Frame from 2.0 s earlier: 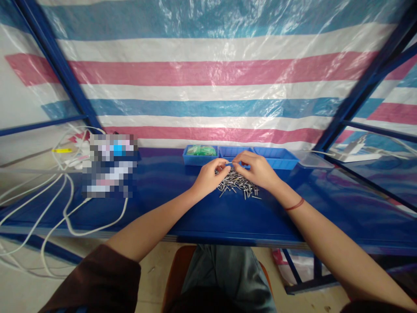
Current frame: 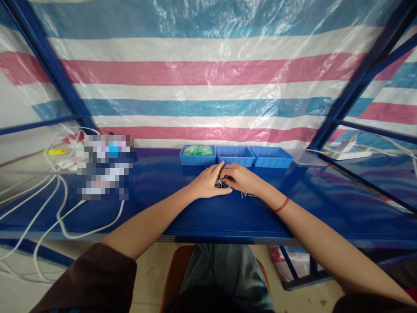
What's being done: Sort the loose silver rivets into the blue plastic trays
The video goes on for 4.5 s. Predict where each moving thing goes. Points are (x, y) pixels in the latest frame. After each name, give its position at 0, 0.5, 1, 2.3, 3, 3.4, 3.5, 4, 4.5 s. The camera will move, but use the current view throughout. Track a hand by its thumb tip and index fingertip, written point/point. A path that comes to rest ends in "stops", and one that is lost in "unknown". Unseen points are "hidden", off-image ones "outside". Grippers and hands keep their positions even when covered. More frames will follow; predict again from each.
left hand: (231, 192)/(226, 163) (225, 170)/(227, 170) (226, 171)/(225, 171) (214, 166)/(220, 165) (225, 170)/(226, 171) (222, 165)/(221, 166) (222, 164)/(221, 164) (216, 159)/(218, 159) (219, 163)/(221, 170)
right hand: (225, 179)/(221, 183) (226, 167)/(225, 163) (226, 164)/(225, 166) (222, 178)/(219, 181) (224, 166)/(222, 166) (226, 164)/(223, 166) (228, 162)/(225, 166) (230, 167)/(229, 170) (223, 176)/(222, 181)

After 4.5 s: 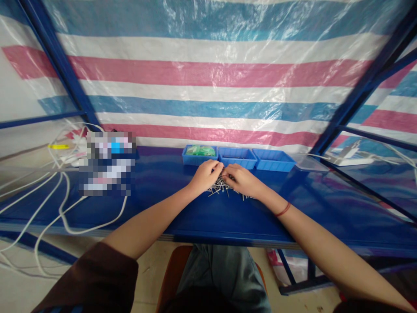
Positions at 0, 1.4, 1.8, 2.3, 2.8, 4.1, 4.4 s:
silver rivet: hidden hidden hidden hidden hidden (225, 166) (236, 154)
left hand: (222, 164)/(223, 171) (227, 171)/(228, 172) (228, 172)/(227, 173) (224, 167)/(224, 163) (220, 166)/(222, 159) (226, 170)/(226, 171) (226, 168)/(227, 167)
right hand: (225, 178)/(224, 182) (227, 169)/(229, 164) (229, 166)/(228, 168) (236, 161)/(233, 163) (230, 178)/(227, 179) (229, 167)/(226, 168) (238, 157)/(235, 159)

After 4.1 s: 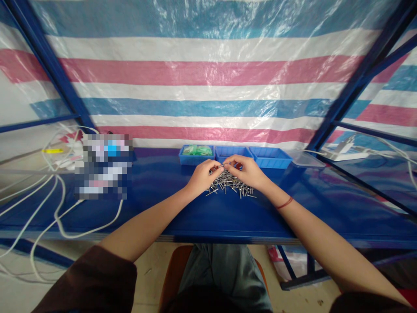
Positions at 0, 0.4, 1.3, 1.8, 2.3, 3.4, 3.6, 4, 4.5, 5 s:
silver rivet: (222, 165) (232, 153) hidden hidden hidden hidden hidden hidden hidden hidden
silver rivet: hidden hidden hidden hidden hidden hidden hidden (221, 168) (225, 166) (234, 155)
left hand: (223, 169)/(222, 170) (223, 167)/(224, 166) (220, 169)/(223, 168) (220, 170)/(222, 168) (214, 165)/(217, 163) (218, 182)/(218, 182) (216, 178)/(216, 181) (220, 168)/(221, 170) (221, 168)/(220, 167) (215, 175)/(219, 175)
right hand: (225, 166)/(223, 167) (235, 155)/(232, 158) unknown

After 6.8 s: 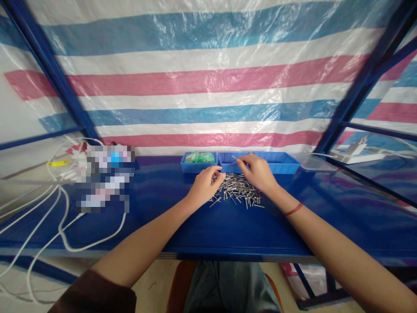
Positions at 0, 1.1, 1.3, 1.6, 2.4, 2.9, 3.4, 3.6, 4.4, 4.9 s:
left hand: (224, 175)/(223, 170) (223, 182)/(223, 185) (223, 183)/(223, 186) (223, 183)/(224, 186) (225, 173)/(227, 173) (217, 167)/(219, 166) (220, 170)/(223, 171) (221, 172)/(224, 174) (222, 176)/(226, 178) (225, 177)/(227, 176)
right hand: (238, 161)/(236, 164) (227, 198)/(224, 202) (230, 196)/(227, 200) (231, 193)/(233, 196) (228, 172)/(227, 177) (221, 194)/(220, 193) (220, 197)/(220, 200) (225, 194)/(220, 198) (226, 191)/(226, 195) (228, 174)/(226, 174)

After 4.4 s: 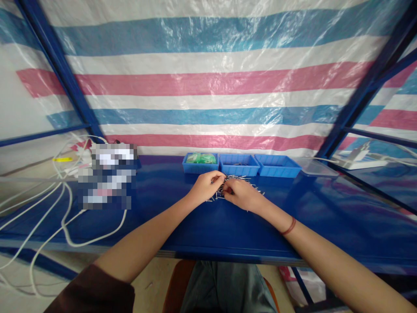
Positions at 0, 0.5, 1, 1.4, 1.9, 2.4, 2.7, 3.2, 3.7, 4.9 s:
left hand: (223, 178)/(227, 179) (226, 178)/(228, 178) (227, 173)/(230, 178) (229, 176)/(228, 176) (225, 174)/(223, 170) (220, 185)/(225, 186) (224, 193)/(226, 193) (226, 179)/(227, 180) (228, 179)/(228, 178) (223, 183)/(227, 183)
right hand: (227, 192)/(226, 196) (229, 175)/(228, 176) (227, 172)/(226, 173) (229, 172)/(229, 173) (235, 169)/(232, 172) (242, 180)/(238, 182) (239, 198)/(235, 199) (229, 182)/(230, 183) (229, 176)/(226, 176) (233, 194)/(232, 198)

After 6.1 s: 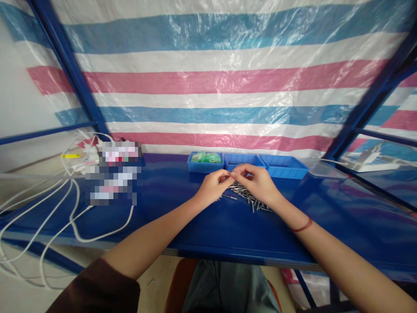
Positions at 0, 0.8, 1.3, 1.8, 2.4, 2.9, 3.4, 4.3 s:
silver rivet: (231, 175) (249, 162) hidden hidden hidden hidden hidden hidden
silver rivet: hidden hidden hidden (242, 177) (237, 174) (248, 157) (246, 164) hidden
left hand: (235, 178)/(233, 179) (228, 187)/(234, 185) (231, 190)/(232, 191) (234, 186)/(235, 181) (234, 176)/(235, 176) (230, 179)/(234, 170) (235, 192)/(233, 192) (234, 179)/(235, 177)
right hand: (232, 173)/(233, 176) (253, 163)/(251, 163) (244, 195)/(243, 200) (243, 181)/(244, 183) (237, 176)/(238, 176) (250, 159)/(248, 159) (249, 165)/(246, 164) (236, 173)/(234, 175)

